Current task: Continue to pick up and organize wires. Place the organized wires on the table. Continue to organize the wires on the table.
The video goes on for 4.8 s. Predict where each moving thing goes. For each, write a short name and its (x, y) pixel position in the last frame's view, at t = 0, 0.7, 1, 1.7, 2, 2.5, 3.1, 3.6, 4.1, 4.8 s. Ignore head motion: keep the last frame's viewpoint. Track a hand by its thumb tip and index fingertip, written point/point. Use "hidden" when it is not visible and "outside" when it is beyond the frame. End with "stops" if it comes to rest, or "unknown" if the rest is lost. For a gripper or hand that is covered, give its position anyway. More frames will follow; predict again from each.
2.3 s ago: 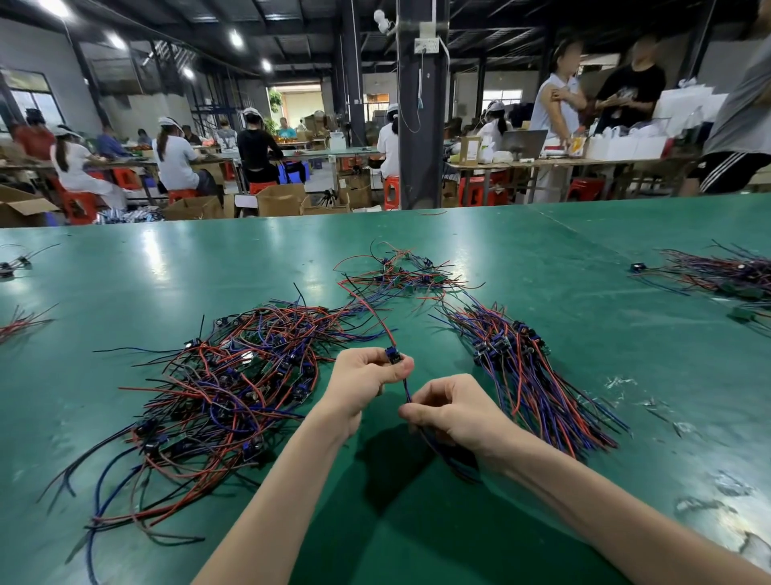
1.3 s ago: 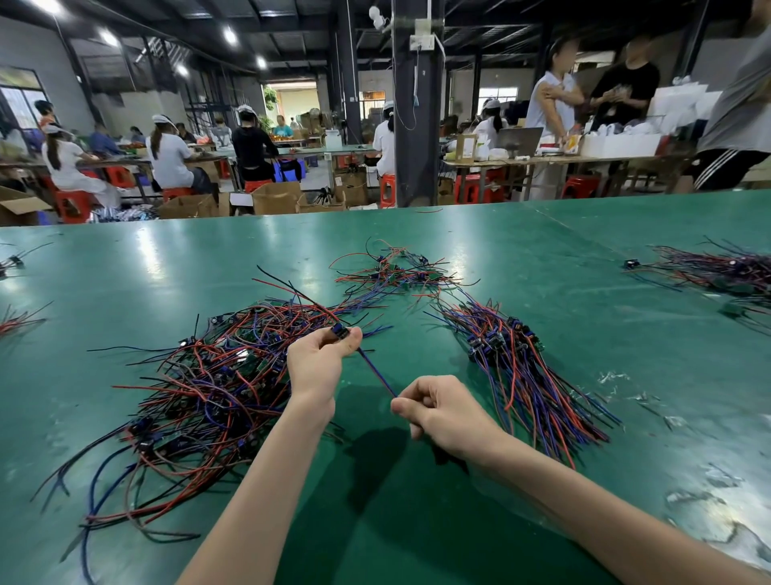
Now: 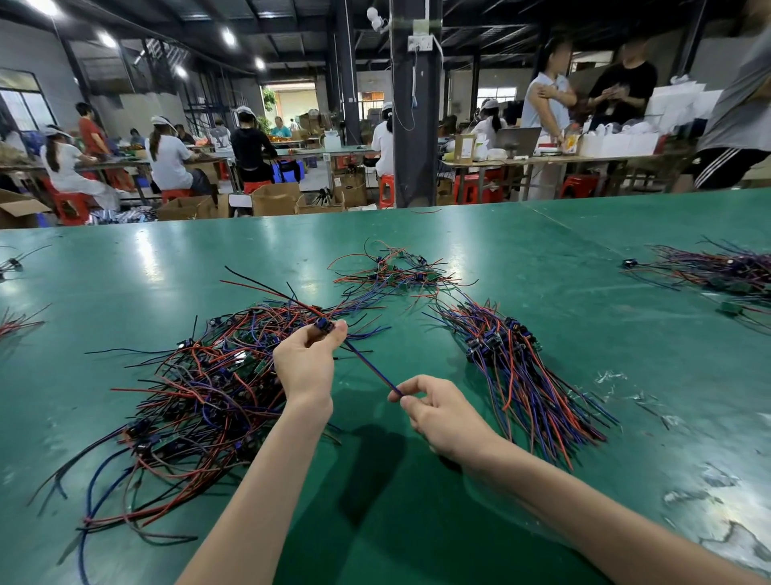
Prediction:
small circuit module with colored wires: (324, 326) (456, 300) (502, 343) hidden hidden hidden hidden hidden hidden hidden
small dark circuit module: hidden hidden hidden hidden hidden hidden (308, 319) (419, 366) (406, 369) hidden
left hand: (345, 318)/(339, 335) (476, 304)/(470, 314) (520, 351)/(492, 359) (273, 351)/(263, 340) (272, 341)/(260, 336) (267, 340)/(267, 322) (310, 327)/(311, 316) (420, 388)/(402, 365) (406, 391)/(400, 371) (333, 289)/(337, 298)
right hand: (404, 395)/(391, 402) (394, 426)/(402, 432) (392, 428)/(391, 418) (386, 417)/(385, 412) (387, 417)/(384, 414) (386, 419)/(383, 416) (387, 412)/(383, 412) (419, 355)/(409, 361) (416, 363)/(402, 355) (396, 383)/(402, 409)

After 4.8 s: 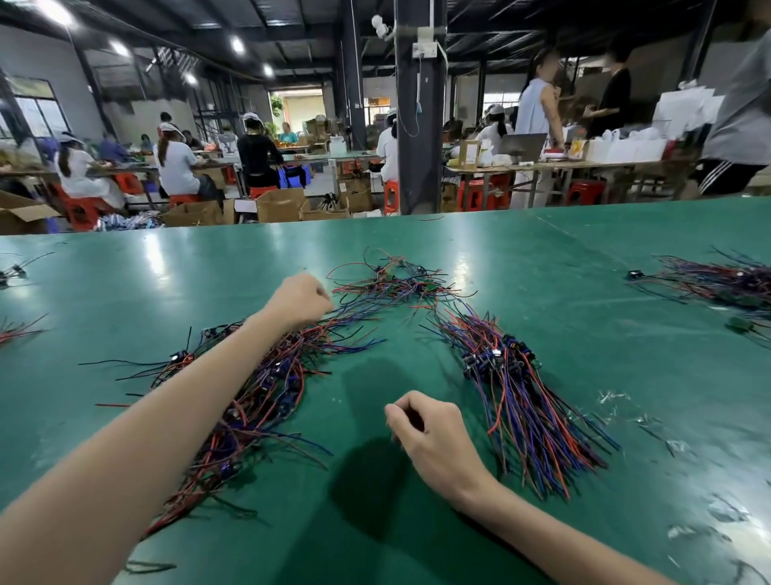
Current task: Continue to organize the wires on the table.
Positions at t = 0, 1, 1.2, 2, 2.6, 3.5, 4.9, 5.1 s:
small circuit module with colored wires: hidden hidden hidden hidden hidden (234, 390) (372, 400) (371, 411)
left hand: (326, 303)/(330, 312) (281, 330)/(278, 335) (273, 337)/(279, 337) (256, 378)/(251, 368) (236, 346)/(240, 345) (230, 389)/(232, 387) (373, 372)/(369, 375) (378, 378)/(370, 382)
right hand: (386, 404)/(392, 431) (412, 432)/(397, 414) (405, 428)/(396, 415) (401, 424)/(391, 417) (406, 425)/(386, 417) (404, 421)/(387, 416) (416, 408)/(400, 392) (400, 393)/(388, 396)

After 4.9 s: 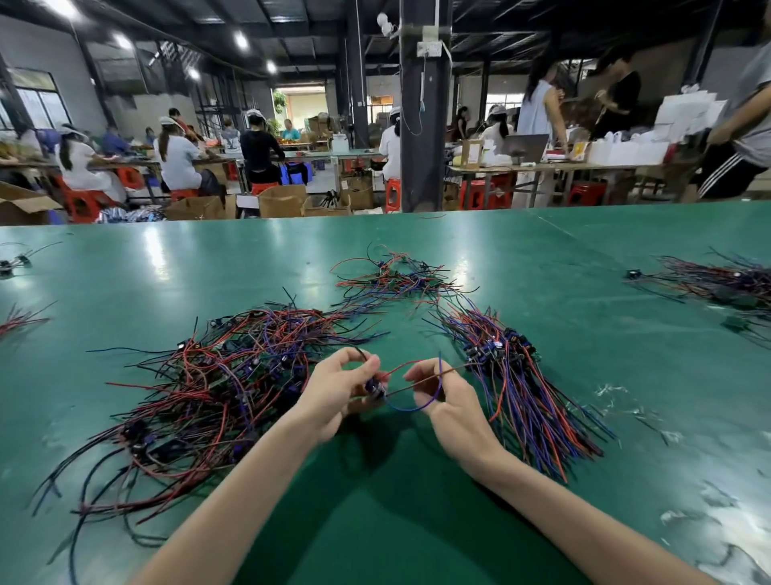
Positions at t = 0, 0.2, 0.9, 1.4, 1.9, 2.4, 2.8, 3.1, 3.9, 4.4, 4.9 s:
small circuit module with colored wires: (377, 388) (376, 398) (391, 409) (394, 412) (393, 406) (396, 409) (399, 424) (403, 432) (400, 441) (400, 447) (397, 447)
left hand: (378, 361)/(374, 364) (383, 367)/(376, 370) (404, 378)/(403, 383) (408, 387)/(413, 385) (395, 369)/(395, 372) (403, 374)/(405, 378) (404, 379)/(400, 387) (412, 384)/(402, 395) (392, 361)/(384, 376) (370, 362)/(379, 364) (356, 348)/(368, 358)
right hand: (420, 396)/(405, 380) (405, 381)/(394, 384) (401, 386)/(407, 400) (397, 382)/(416, 386) (389, 401)/(388, 402) (390, 383)/(383, 409) (387, 403)/(392, 424) (393, 407)/(410, 435) (390, 417)/(400, 444) stops

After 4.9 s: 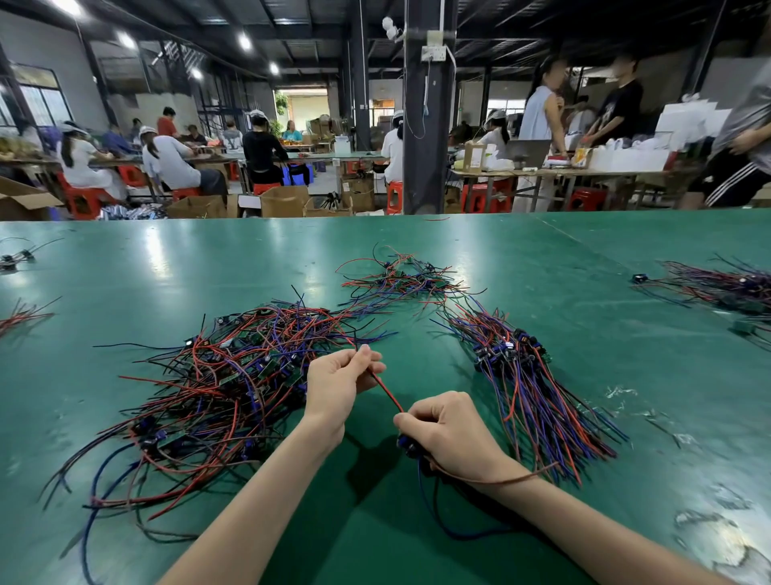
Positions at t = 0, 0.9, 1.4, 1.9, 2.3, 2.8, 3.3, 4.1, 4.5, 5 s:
small circuit module with colored wires: (408, 445) (410, 441) (409, 450) (406, 458) (405, 453) (405, 457) (409, 446) (403, 457) (401, 439) (412, 408)
left hand: (367, 346)/(379, 356) (353, 334)/(359, 342) (354, 331)/(366, 333) (364, 342)/(369, 347) (350, 339)/(360, 339) (354, 338)/(366, 338) (366, 344)/(377, 346) (364, 344)/(372, 340) (364, 329)/(377, 340) (412, 370)/(420, 378)
right hand: (396, 415)/(412, 442) (398, 415)/(408, 444) (390, 423)/(400, 452) (389, 433)/(393, 459) (386, 430)/(396, 456) (387, 431)/(396, 456) (389, 420)/(398, 446) (386, 434)/(395, 458) (387, 412)/(389, 442) (405, 387)/(408, 412)

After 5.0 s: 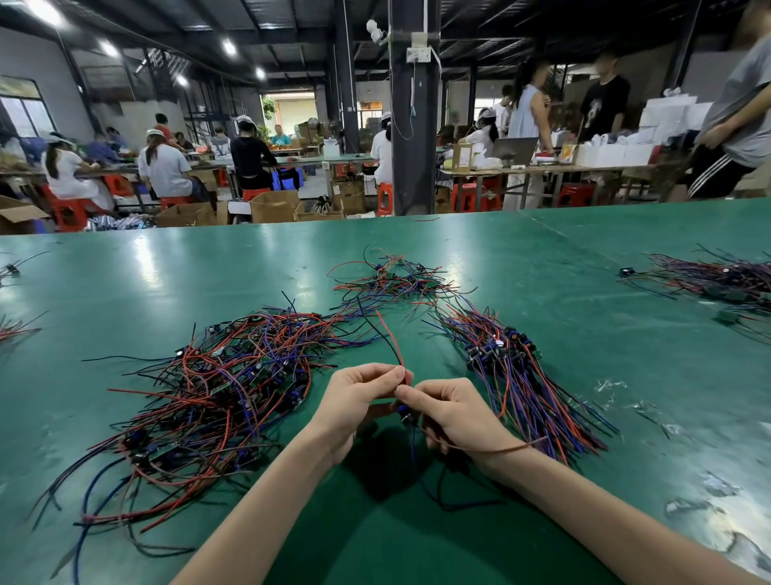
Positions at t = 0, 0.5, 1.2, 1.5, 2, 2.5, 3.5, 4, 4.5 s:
small circuit module with colored wires: (405, 410) (390, 399) (405, 389) (403, 386) (376, 359) (378, 360) (389, 354) (396, 359) (384, 351)
left hand: (403, 372)/(411, 380) (381, 355)/(390, 361) (404, 373)/(413, 376) (406, 368)/(414, 362) (378, 344)/(387, 339) (382, 347)/(389, 343) (403, 373)/(411, 365) (410, 372)/(426, 381) (401, 362)/(415, 370)
right hand: (397, 390)/(401, 414) (388, 409)/(377, 424) (400, 396)/(385, 412) (402, 398)/(387, 412) (418, 369)/(410, 370) (412, 392)/(403, 395) (394, 384)/(402, 416) (402, 395)/(395, 409) (400, 391)/(384, 397)

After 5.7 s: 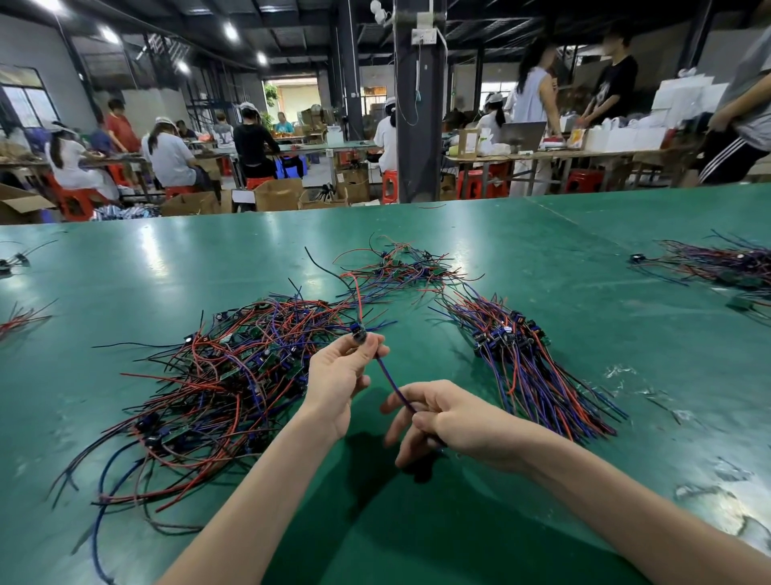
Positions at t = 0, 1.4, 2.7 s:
small circuit module with colored wires: (359, 333) (348, 325) (391, 342)
left hand: (375, 335)/(379, 337) (361, 325)/(367, 330) (407, 350)/(414, 356)
right hand: (419, 417)/(386, 415) (413, 420)/(395, 417) (405, 393)/(409, 407)

